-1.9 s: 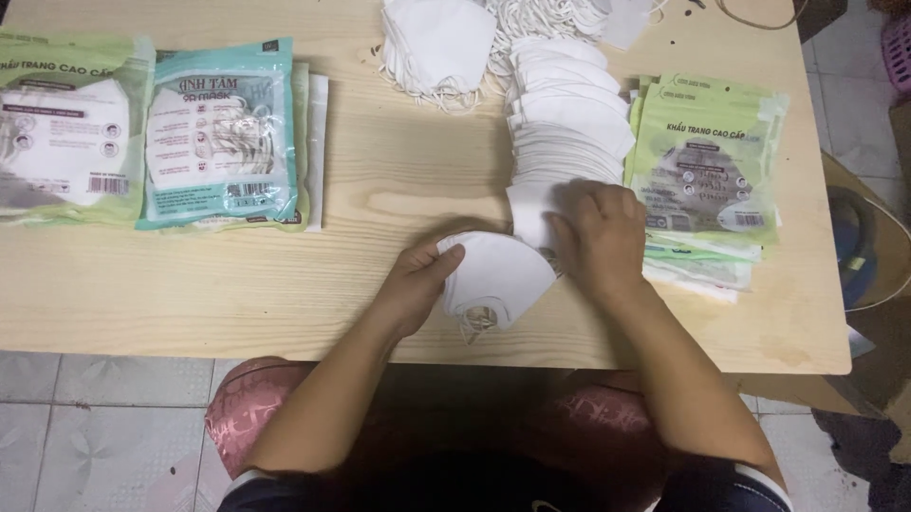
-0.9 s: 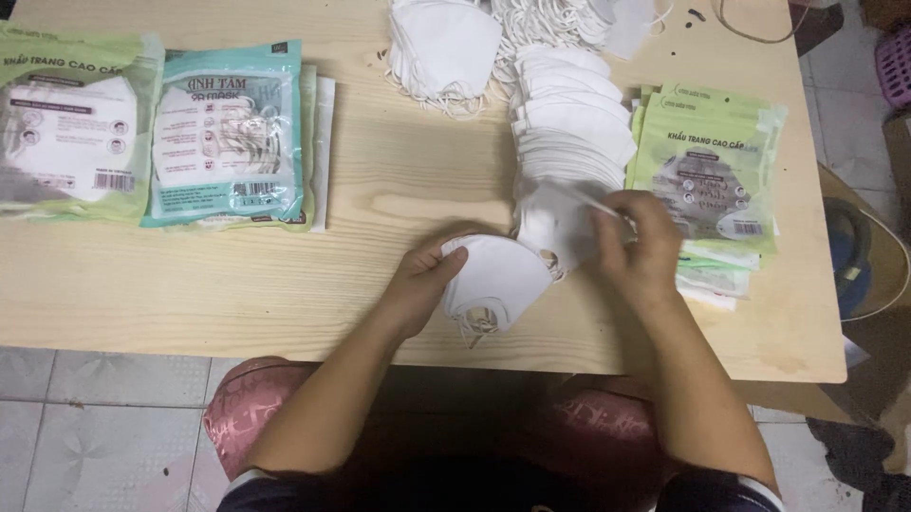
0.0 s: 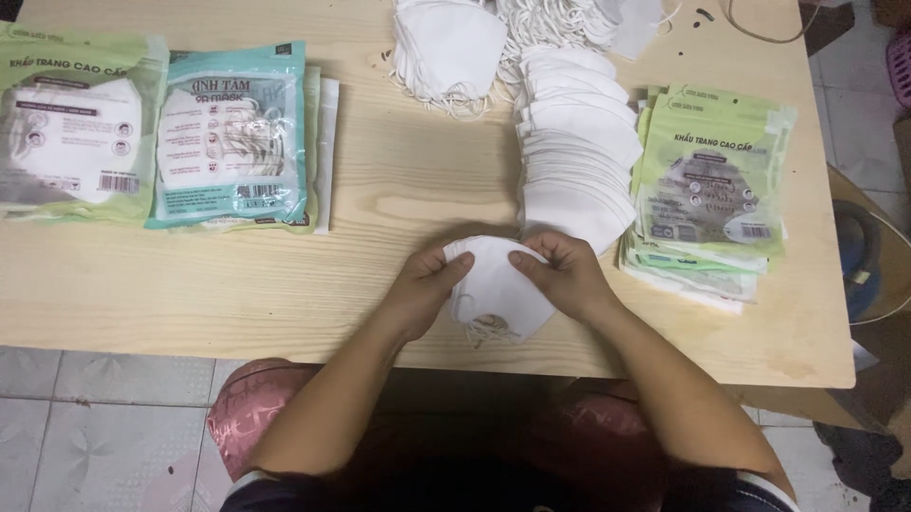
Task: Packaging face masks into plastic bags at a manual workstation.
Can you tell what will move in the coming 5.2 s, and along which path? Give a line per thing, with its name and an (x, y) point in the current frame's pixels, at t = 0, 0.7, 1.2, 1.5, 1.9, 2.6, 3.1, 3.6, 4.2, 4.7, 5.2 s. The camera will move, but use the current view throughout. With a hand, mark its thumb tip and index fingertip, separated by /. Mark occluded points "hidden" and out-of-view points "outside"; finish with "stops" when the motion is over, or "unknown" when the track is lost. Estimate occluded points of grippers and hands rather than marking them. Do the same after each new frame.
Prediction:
white face mask: (576, 213) (576, 213) (565, 223) (586, 227) (517, 284) (497, 277) hidden hidden hidden hidden hidden
white face mask: hidden hidden hidden hidden hidden (578, 213) (578, 213) (566, 219) (585, 251) (507, 298) (499, 286)
left hand: (469, 259)/(483, 250) (468, 261)/(483, 248) (468, 256)/(480, 244) (464, 255)/(478, 245) (470, 257)/(483, 245) (457, 247)/(471, 233) (471, 266)/(480, 237) (466, 262)/(479, 248) (459, 249)/(469, 234) (456, 231)/(487, 242) (457, 246)/(480, 248)
right hand: (512, 258)/(516, 257) (571, 217)/(582, 192) (579, 224)/(581, 216) (619, 214)/(630, 208) (524, 266)/(530, 267) (499, 290)/(519, 214) (513, 252)/(510, 234) (583, 209)/(583, 200) (609, 246)/(627, 221) (526, 278)/(530, 257) (512, 258)/(515, 240)

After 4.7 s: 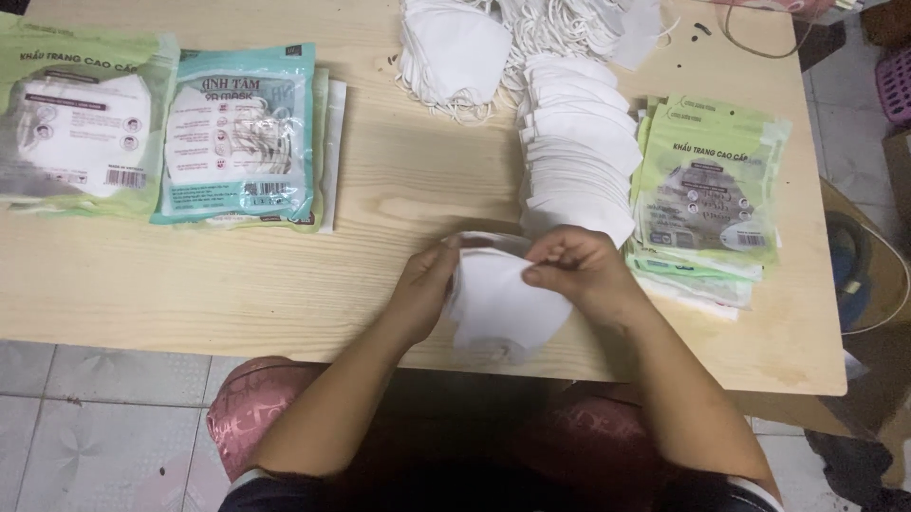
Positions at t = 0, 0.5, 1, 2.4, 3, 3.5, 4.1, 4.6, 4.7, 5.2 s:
stack of white face masks: (491, 273) (495, 282) (487, 292) (497, 283) (501, 280) (506, 277) (511, 277) (494, 276) (500, 278) (512, 279)
white face mask: hidden hidden (579, 222) (569, 227) (603, 237) (522, 280) hidden hidden hidden hidden
white face mask: hidden hidden hidden hidden hidden (580, 206) (567, 224) (562, 280) (543, 279) (519, 281)
left hand: (459, 232)/(489, 243) (459, 247)/(481, 250) (467, 258)/(484, 268) (464, 246)/(484, 255) (473, 246)/(486, 258) (481, 240)/(500, 255) (480, 243)/(498, 240) (469, 245)/(486, 245) (481, 239)/(502, 239) (480, 243)/(498, 240)
right hand: (527, 279)/(531, 259) (513, 259)/(516, 242) (497, 266)/(493, 264) (581, 233)/(591, 197) (640, 214)/(657, 207) (529, 257)/(536, 246) (573, 227)/(579, 209) (563, 261)/(572, 245) (545, 258)/(549, 252) (528, 251)/(527, 248)

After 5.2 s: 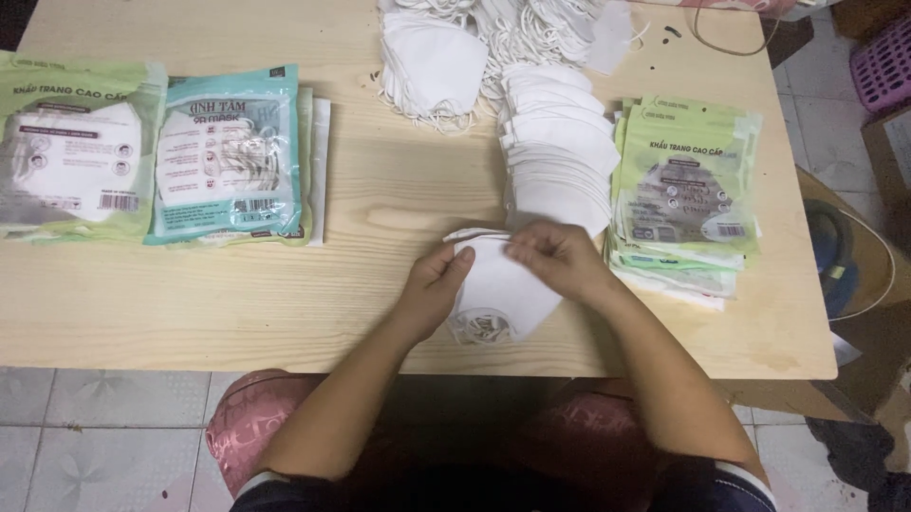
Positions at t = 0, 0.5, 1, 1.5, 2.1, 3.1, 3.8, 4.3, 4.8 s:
white face mask: (559, 203) (547, 207) (550, 220) (534, 271) (503, 282) hidden hidden hidden hidden
white face mask: hidden hidden hidden hidden (559, 202) (550, 211) (511, 283) hidden hidden
white face mask: hidden hidden hidden hidden hidden hidden hidden (560, 198) (544, 218)
right hand: (512, 252)/(512, 250) (557, 214)/(569, 203) (579, 196)/(577, 201) (545, 239)/(546, 223) (514, 243)/(514, 234) (579, 210)/(575, 193) (513, 266)/(513, 258) (520, 244)/(521, 229) (563, 218)/(567, 199)

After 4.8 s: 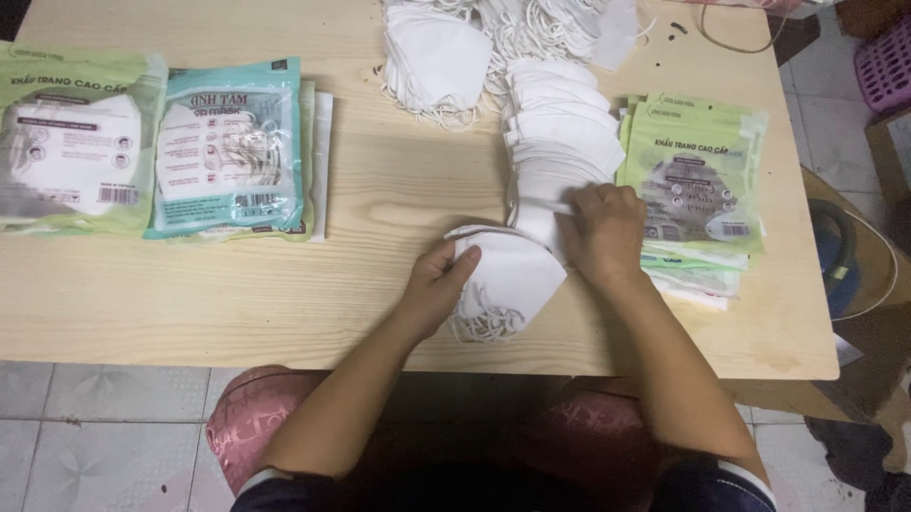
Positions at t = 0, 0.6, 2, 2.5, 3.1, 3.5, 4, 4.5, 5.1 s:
white face mask: (548, 216) (525, 276) hidden hidden hidden hidden hidden hidden hidden
white face mask: hidden hidden (554, 204) (555, 208) (511, 277) hidden hidden hidden hidden
white face mask: hidden hidden hidden hidden (558, 200) (558, 200) (558, 200) (557, 207) (526, 272)
left hand: (470, 250)/(481, 250) (471, 249)/(483, 246) (471, 253)/(485, 246) (474, 259)/(492, 249) (456, 240)/(476, 251) (462, 246)/(477, 252) (466, 238)/(481, 235) (461, 243)/(474, 245) (458, 231)/(479, 240)
right hand: (567, 217)/(571, 197) (534, 258)/(540, 257) (571, 216)/(584, 191) (576, 208)/(579, 193) (524, 258)/(529, 255) (557, 214)/(565, 204) (573, 212)/(586, 189) (586, 203)/(593, 194) (547, 253)/(537, 225)

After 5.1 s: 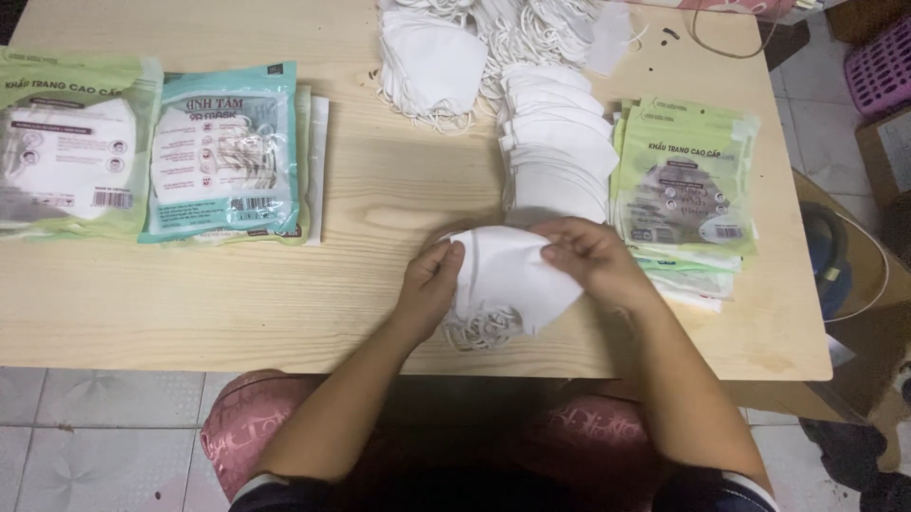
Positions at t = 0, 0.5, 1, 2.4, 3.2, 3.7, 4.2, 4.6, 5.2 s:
white face mask: (521, 273) (504, 279) hidden hidden hidden hidden hidden hidden hidden
white face mask: hidden (554, 197) (554, 197) (508, 266) hidden hidden hidden hidden hidden
white face mask: hidden hidden hidden (553, 199) (553, 199) (551, 208) (515, 275) (505, 279) hidden
right hand: (542, 254)/(532, 227) (519, 257)/(508, 236) (542, 217)/(543, 200) (525, 254)/(514, 217) (565, 213)/(575, 185) (593, 208)/(592, 200) (525, 261)/(530, 271) (515, 267)/(518, 275) (562, 219)/(584, 183)

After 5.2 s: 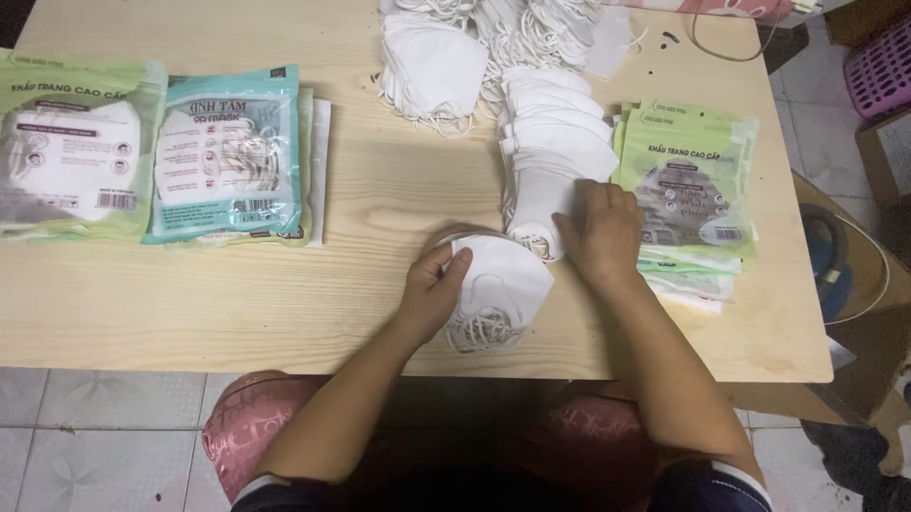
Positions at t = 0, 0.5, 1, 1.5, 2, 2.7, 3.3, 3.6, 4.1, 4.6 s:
white face mask: (548, 203) (564, 210) (502, 271) hidden hidden hidden hidden hidden hidden hidden
white face mask: hidden hidden (552, 196) (552, 196) (547, 202) (499, 270) hidden hidden hidden hidden
left hand: (462, 239)/(475, 228) (461, 237)/(476, 233) (452, 236)/(470, 232) (466, 242)/(474, 229) (466, 239)/(475, 229) (457, 242)/(468, 232) (467, 250)/(472, 242) (471, 255)/(474, 244) (456, 249)/(466, 244) (457, 245)/(465, 236)
right hand: (562, 220)/(583, 185) (597, 211)/(604, 201) (513, 260)/(516, 260) (544, 215)/(561, 203) (570, 212)/(575, 194) (517, 261)/(521, 263) (539, 228)/(544, 223) (567, 215)/(588, 189) (570, 213)/(588, 180) (589, 203)/(601, 178)

